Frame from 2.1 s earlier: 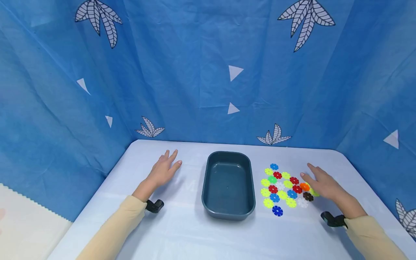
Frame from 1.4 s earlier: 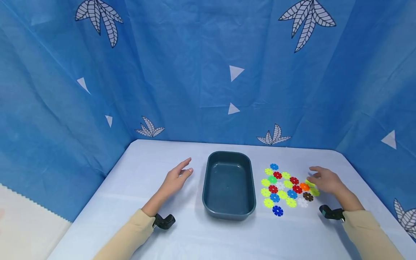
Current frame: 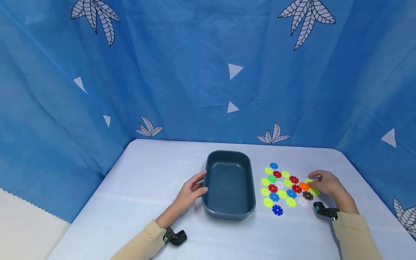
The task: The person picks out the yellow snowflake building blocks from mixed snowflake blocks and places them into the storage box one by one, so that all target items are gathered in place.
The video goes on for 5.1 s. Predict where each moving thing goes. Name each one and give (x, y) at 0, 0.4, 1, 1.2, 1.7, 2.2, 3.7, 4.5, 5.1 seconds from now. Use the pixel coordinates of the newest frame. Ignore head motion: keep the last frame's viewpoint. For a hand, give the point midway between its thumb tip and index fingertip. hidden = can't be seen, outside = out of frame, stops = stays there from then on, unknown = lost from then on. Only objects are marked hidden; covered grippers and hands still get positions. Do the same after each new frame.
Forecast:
yellow snowflake block: (309, 181) (309, 180) (310, 181) (310, 181) (311, 181) (315, 179) (293, 176) (269, 170) (248, 178)
right hand: (312, 183) (312, 183) (312, 183) (313, 183) (313, 182) (317, 178) (293, 174) (270, 167) (248, 175)

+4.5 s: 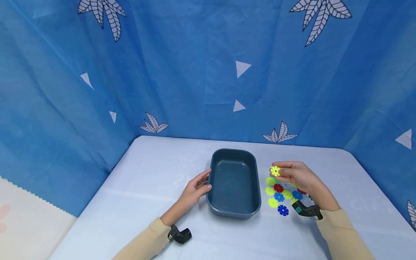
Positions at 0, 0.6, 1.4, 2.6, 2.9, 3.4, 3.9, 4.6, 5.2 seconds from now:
yellow snowflake block: (275, 171) (253, 179) (223, 194) (216, 206) stops
right hand: (276, 168) (253, 176) (225, 192) (220, 199) (219, 197) (219, 196) (225, 189) (249, 177) (294, 182)

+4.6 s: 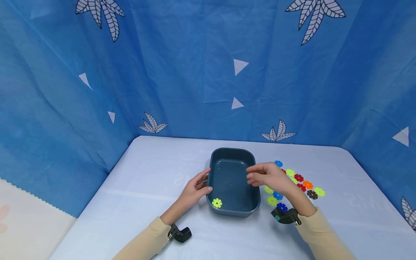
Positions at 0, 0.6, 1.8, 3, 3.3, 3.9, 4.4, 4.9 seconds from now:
right hand: (248, 174) (292, 178) (325, 184) (323, 196) (322, 195) (323, 196) (322, 195) (321, 186)

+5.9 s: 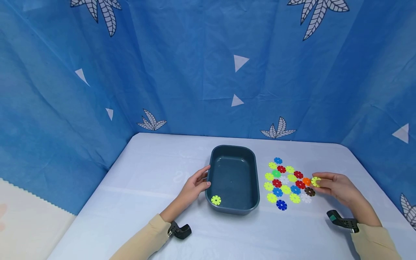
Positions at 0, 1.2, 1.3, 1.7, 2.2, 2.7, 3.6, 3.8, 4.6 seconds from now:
yellow snowflake block: (316, 181) (290, 170) (285, 169) (267, 170) (243, 176) (227, 184) (226, 189) (226, 189) (216, 191)
right hand: (317, 180) (289, 169) (285, 168) (266, 167) (241, 174) (225, 183) (223, 189) stops

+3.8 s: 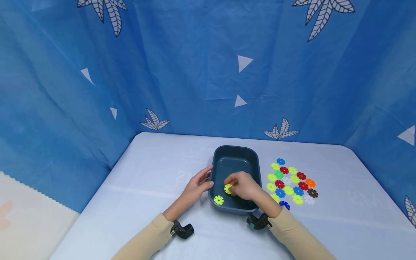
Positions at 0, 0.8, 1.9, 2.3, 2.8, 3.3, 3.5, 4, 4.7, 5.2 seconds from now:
yellow snowflake block: (229, 188) (219, 191) stops
right hand: (226, 189) (224, 186) (220, 187) (223, 181) (242, 170) (275, 160) (284, 159) (296, 164) (294, 172) (294, 173)

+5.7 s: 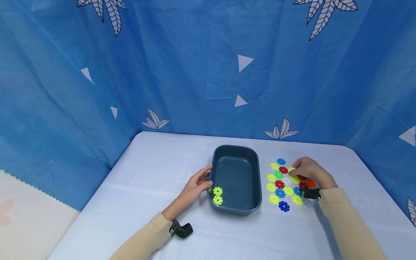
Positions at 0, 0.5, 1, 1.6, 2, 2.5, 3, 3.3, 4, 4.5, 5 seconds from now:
yellow snowflake block: (292, 170) (294, 168) (295, 168) (301, 167) (300, 165) (292, 160) (277, 162) (271, 164) (252, 172) (236, 179) (229, 189)
right hand: (295, 175) (296, 172) (297, 168) (303, 167) (303, 164) (293, 158) (278, 159) (271, 161) (251, 170) (235, 177) (227, 188)

